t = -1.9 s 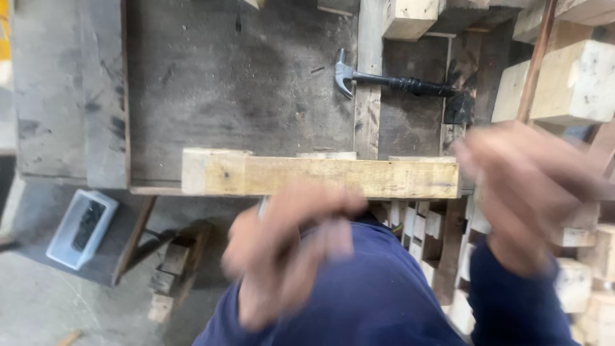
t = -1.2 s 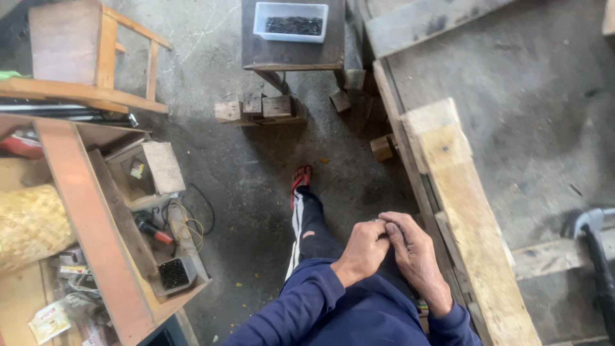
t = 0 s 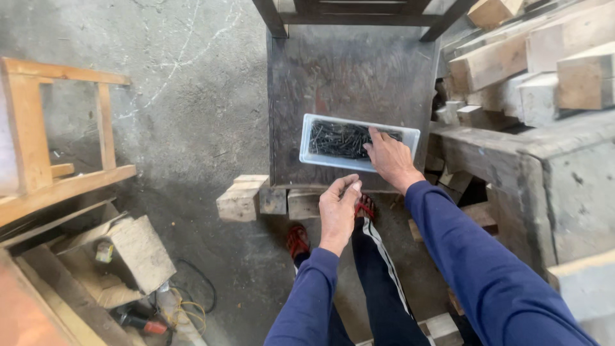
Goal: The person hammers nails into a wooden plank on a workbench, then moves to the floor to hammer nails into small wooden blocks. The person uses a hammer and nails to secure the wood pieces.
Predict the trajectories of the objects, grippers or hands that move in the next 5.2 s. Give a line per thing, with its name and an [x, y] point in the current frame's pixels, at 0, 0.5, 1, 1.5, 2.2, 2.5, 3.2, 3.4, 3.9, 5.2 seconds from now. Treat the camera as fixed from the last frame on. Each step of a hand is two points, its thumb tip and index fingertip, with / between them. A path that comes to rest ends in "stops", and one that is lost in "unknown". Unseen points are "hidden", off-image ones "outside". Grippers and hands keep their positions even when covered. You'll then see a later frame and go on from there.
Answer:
handful of dark nails: hidden [365, 147] [348, 153] [334, 156] [351, 159] [340, 160] [337, 179] [352, 194] [423, 314] outside
left hand: [360, 180]/[362, 174] [334, 138]/[334, 132] [337, 123]/[352, 133] [316, 124]/[332, 139] [337, 126]/[358, 141] [322, 130]/[344, 147] [331, 149]/[343, 153] [347, 157]/[361, 151] [427, 277]/[432, 306] outside
right hand: [359, 137]/[363, 120] [358, 138]/[364, 135] [365, 163]/[364, 145] [357, 157]/[351, 145] [356, 158]/[354, 153] [365, 139]/[364, 142] [353, 144]/[355, 140] [392, 151]/[391, 149] outside outside

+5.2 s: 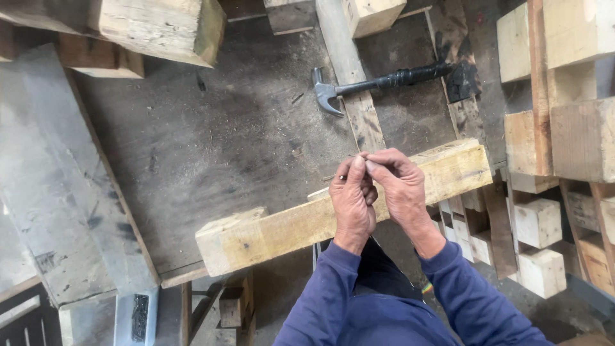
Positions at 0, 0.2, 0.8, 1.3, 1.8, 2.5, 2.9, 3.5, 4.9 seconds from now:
claw hammer with black grip: [377, 84] [377, 84] [427, 87] [524, 256] [511, 243] [485, 245] [501, 254] [486, 247] [519, 261]
long yellowish wooden plank: [356, 207] [356, 207] [356, 207] [356, 207] [359, 206] [360, 216] [355, 207] [364, 209] [365, 219]
handful of dark nails: [357, 173] [331, 182] [357, 187] [431, 178] [422, 166] [429, 164] [394, 153] [399, 161] [456, 183]
left hand: [356, 162]/[364, 158] [340, 169]/[343, 173] [368, 177]/[365, 176] [447, 177]/[439, 175] [435, 162]/[427, 162] [444, 160]/[436, 160] [404, 153]/[388, 156] [410, 158]/[395, 159] [468, 187]/[477, 180]
right hand: [370, 168]/[368, 160] [369, 144]/[360, 125] [446, 108]/[459, 96] [498, 277]/[494, 276] [497, 264]/[489, 258] [470, 262]/[459, 273] [492, 260]/[466, 263] [481, 253]/[454, 259] [491, 280]/[481, 284]

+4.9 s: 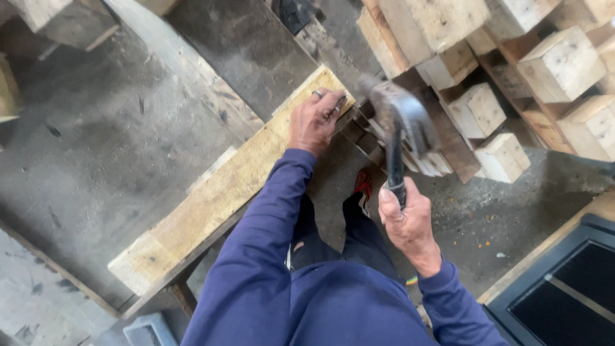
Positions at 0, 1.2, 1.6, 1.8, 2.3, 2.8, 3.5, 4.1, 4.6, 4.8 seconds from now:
claw hammer with black grip: [395, 159] [398, 130] [379, 149] [540, 167] [407, 141] [378, 160] [370, 213] [336, 215] [348, 194] [347, 170]
handful of dark nails: [327, 106] [284, 83] [286, 79] [289, 82] [283, 84] [270, 124] [277, 117] [275, 121] [256, 108] [265, 104]
left hand: [341, 104]/[344, 93] [291, 76]/[294, 75] [294, 70]/[292, 70] [298, 70]/[295, 71] [296, 63]/[291, 69] [258, 96]/[260, 104] [296, 107]/[288, 108] [295, 111]/[288, 112] [274, 94]/[272, 96] [281, 94]/[279, 94]
right hand: [379, 189]/[382, 195] [395, 179]/[394, 181] [379, 168]/[383, 179] [488, 185]/[470, 173] [388, 165]/[392, 169] [371, 188]/[375, 193] [362, 209]/[352, 220] [331, 211]/[321, 221] [331, 217]/[335, 222] [341, 196]/[348, 204]

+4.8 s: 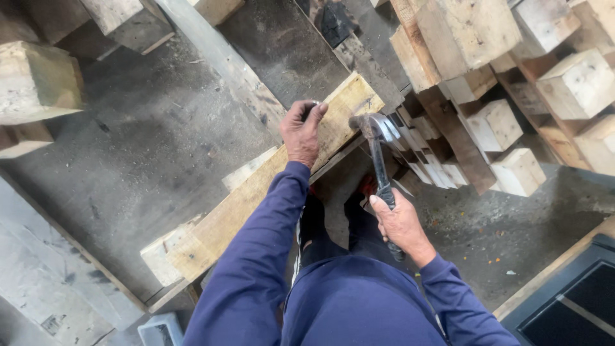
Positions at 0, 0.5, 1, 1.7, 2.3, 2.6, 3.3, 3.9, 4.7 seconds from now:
claw hammer with black grip: [381, 175] [374, 153] [417, 147] [406, 131] [404, 144] [468, 157] [332, 110] [262, 108] [262, 108]
long yellowish wooden plank: [277, 175] [274, 180] [276, 178] [273, 180] [273, 178] [277, 177] [264, 169] stops
handful of dark nails: [307, 111] [319, 113] [278, 114] [281, 105] [276, 103] [283, 106] hidden hidden hidden
pale wooden block: [165, 254] [165, 254] [165, 254] [165, 254] [165, 254] [165, 254] [165, 254] [165, 254] [179, 226]
left hand: [323, 103]/[320, 103] [336, 109]/[331, 105] [279, 101]/[281, 99] [281, 94]/[284, 96] [279, 97]/[267, 86] [283, 97]/[283, 91] [243, 118]/[255, 122] [140, 282]/[146, 273] [174, 252]/[177, 239]
right hand: [373, 200]/[378, 208] [374, 185]/[381, 192] [395, 182]/[400, 178] [413, 161]/[415, 165] [398, 172]/[401, 176] [391, 190]/[396, 177] [351, 136]/[357, 119] [268, 199]/[265, 196] [220, 239]/[212, 222]

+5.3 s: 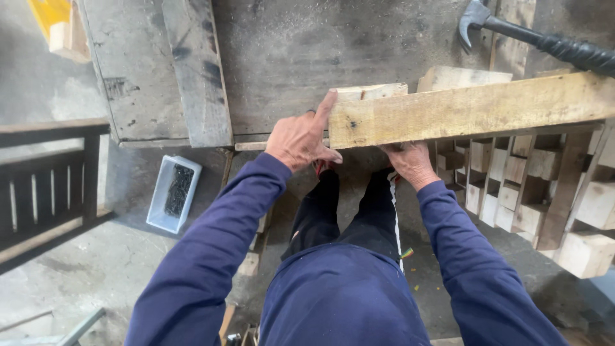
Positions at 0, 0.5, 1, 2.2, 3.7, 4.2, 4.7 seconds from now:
long yellowish wooden plank: [476, 111] [473, 109] [493, 112] [456, 108] [479, 116] [495, 116] [475, 114]
left hand: [341, 163]/[324, 90] [333, 152]/[328, 88] [328, 157]/[328, 91] [329, 132]/[324, 127] [329, 150]/[329, 91] [331, 148]/[330, 85] [333, 149]/[332, 86]
right hand: [376, 137]/[368, 119] [366, 139]/[381, 125] [412, 157]/[425, 138] [358, 132]/[356, 84] [480, 122]/[459, 128] [404, 148]/[422, 130] [357, 146]/[385, 76]

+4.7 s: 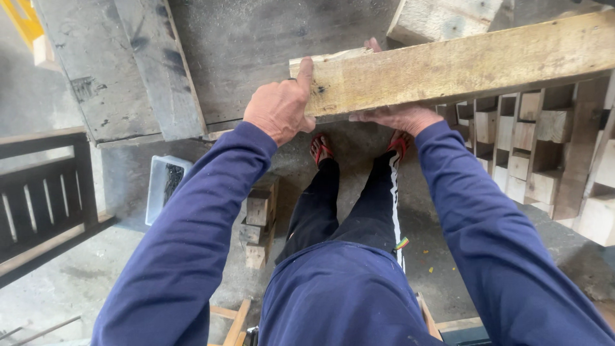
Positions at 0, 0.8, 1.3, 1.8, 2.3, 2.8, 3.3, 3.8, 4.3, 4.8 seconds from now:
claw hammer with black grip: outside outside outside outside outside [532, 2] [420, 149] [431, 154] [412, 150] outside
long yellowish wooden plank: [461, 67] [442, 68] [435, 67] [469, 58] stops
handful of dark nails: hidden hidden [287, 110] [277, 141] [384, 113] [343, 104] [349, 81] [356, 84] [356, 84] [307, 36]
left hand: [313, 126]/[302, 58] [294, 100]/[287, 98] [305, 99]/[299, 99] [271, 117]/[279, 115] [369, 95]/[373, 84] [330, 82]/[335, 87] [373, 82]/[369, 75] [380, 85]/[372, 79] [380, 86]/[374, 81] [318, 20]/[319, 13]
right hand: [337, 120]/[357, 38] [340, 104]/[330, 56] [332, 112]/[349, 36] [372, 138]/[378, 108] outside [518, 70]/[521, 70] [409, 182]/[413, 188] [417, 192]/[419, 191] [412, 190]/[416, 193] [511, 260]/[489, 216]

